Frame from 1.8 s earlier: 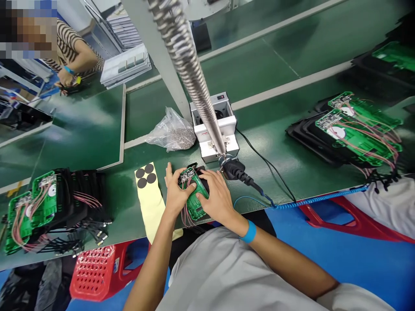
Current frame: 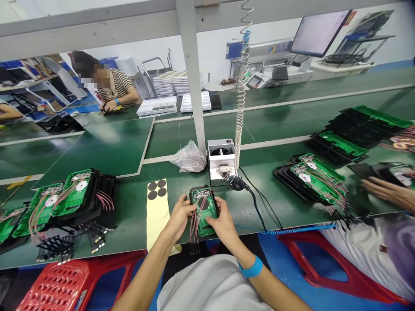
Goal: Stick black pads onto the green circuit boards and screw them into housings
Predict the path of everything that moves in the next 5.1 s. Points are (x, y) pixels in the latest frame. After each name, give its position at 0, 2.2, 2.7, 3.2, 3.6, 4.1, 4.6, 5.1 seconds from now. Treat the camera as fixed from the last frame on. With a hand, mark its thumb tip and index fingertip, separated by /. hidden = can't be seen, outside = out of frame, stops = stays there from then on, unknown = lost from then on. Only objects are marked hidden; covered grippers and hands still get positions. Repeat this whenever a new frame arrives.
green circuit board in black housing: (203, 211) (130, 139) (127, 134) (124, 128) stops
green circuit board in black housing: (75, 192) (75, 192) (75, 192) (75, 192) (72, 200) (70, 200) (63, 197) (69, 186)
left hand: (197, 204)/(186, 192) (126, 133)/(129, 138) unknown

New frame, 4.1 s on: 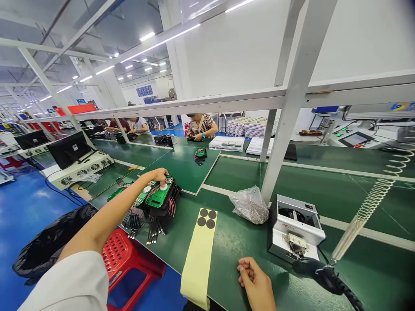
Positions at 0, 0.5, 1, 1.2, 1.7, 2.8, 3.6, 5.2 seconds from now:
green circuit board in black housing: (159, 193) (160, 190) (174, 188) (210, 228) (253, 269) (254, 269) (253, 264) (253, 264)
yellow backing sheet with black pads: (199, 255) (199, 255) (199, 255) (199, 255) (199, 255) (199, 255) (199, 245) hidden
round black pad: (202, 222) (202, 222) (202, 222) (202, 222) (202, 222) (202, 222) hidden (222, 266)
left hand: (168, 181)/(167, 177) (161, 186)/(166, 175) (175, 183)/(181, 168) (214, 215)/(215, 196) (250, 260)/(248, 237) (247, 268)/(244, 246) (210, 222)/(208, 206) unknown
right hand: (238, 264)/(238, 264) (240, 264)/(238, 264) (243, 262)/(241, 263) (256, 267)/(244, 252) (262, 282)/(266, 265) (253, 256)/(258, 247) (234, 276)/(229, 259) (235, 271)/(234, 275)

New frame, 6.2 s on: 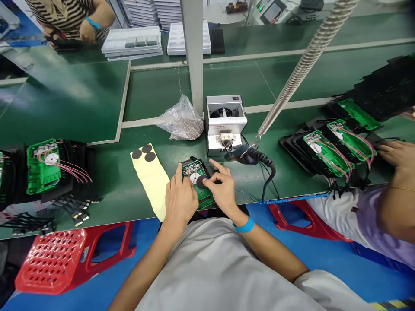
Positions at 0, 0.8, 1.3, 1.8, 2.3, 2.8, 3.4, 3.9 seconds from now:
round black pad: (201, 182) (195, 177) stops
left hand: (190, 188)/(190, 186) (192, 186)/(183, 169) stops
right hand: (205, 180)/(210, 188) (200, 174)/(201, 181) (200, 175)/(202, 183) (199, 176)/(201, 182) (198, 177)/(201, 181) (199, 176)/(200, 181) (200, 179)/(200, 181) (201, 180)/(207, 178)

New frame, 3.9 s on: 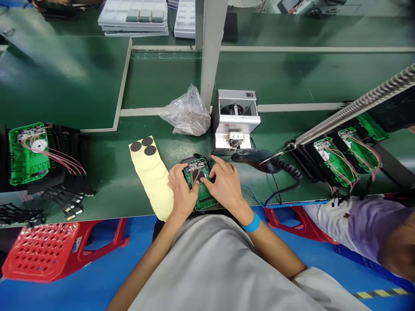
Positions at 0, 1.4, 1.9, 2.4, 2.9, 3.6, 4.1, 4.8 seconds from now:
left hand: (194, 182)/(187, 166) (200, 175)/(205, 148) (199, 176)/(200, 153) (200, 183)/(198, 165) (196, 186)/(201, 169) (194, 184)/(200, 170) (195, 179)/(202, 172) (198, 183)/(205, 173)
right hand: (204, 180)/(211, 178) (206, 184)/(207, 172) (207, 184)/(206, 172) (207, 186)/(202, 171) (205, 185)/(200, 172) (206, 184)/(201, 173) (205, 184)/(201, 175) (207, 185)/(203, 178)

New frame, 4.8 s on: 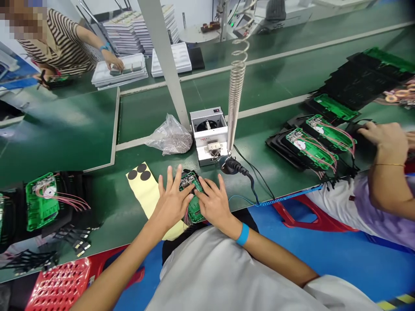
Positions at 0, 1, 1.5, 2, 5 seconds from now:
green circuit board in black housing: (192, 197) (191, 198) (193, 198) (193, 196) (88, 109)
left hand: (189, 196)/(194, 186) (187, 196)/(195, 186) (187, 196)/(196, 186) (182, 199)/(177, 190) outside
right hand: (199, 196)/(194, 190) (200, 196)/(194, 190) (202, 195)/(195, 188) (203, 198)/(201, 183) (178, 196)/(179, 192)

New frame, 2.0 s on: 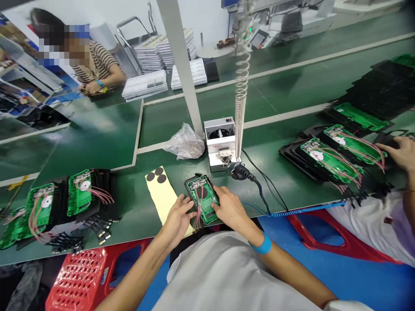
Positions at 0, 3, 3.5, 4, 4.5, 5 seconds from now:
green circuit board in black housing: (204, 200) (119, 117) stops
green circuit board in black housing: (39, 209) outside (45, 238) (205, 201) (202, 199) (202, 197)
left hand: (193, 200)/(189, 192) (30, 205)/(17, 213) (79, 207)/(70, 179) (203, 195)/(187, 179) (201, 207)/(203, 195) (201, 209)/(202, 195)
right hand: (213, 201)/(212, 187) (189, 197)/(190, 195) (187, 201)/(185, 198) (214, 199)/(214, 185) (208, 199)/(204, 195) (208, 201)/(200, 191)

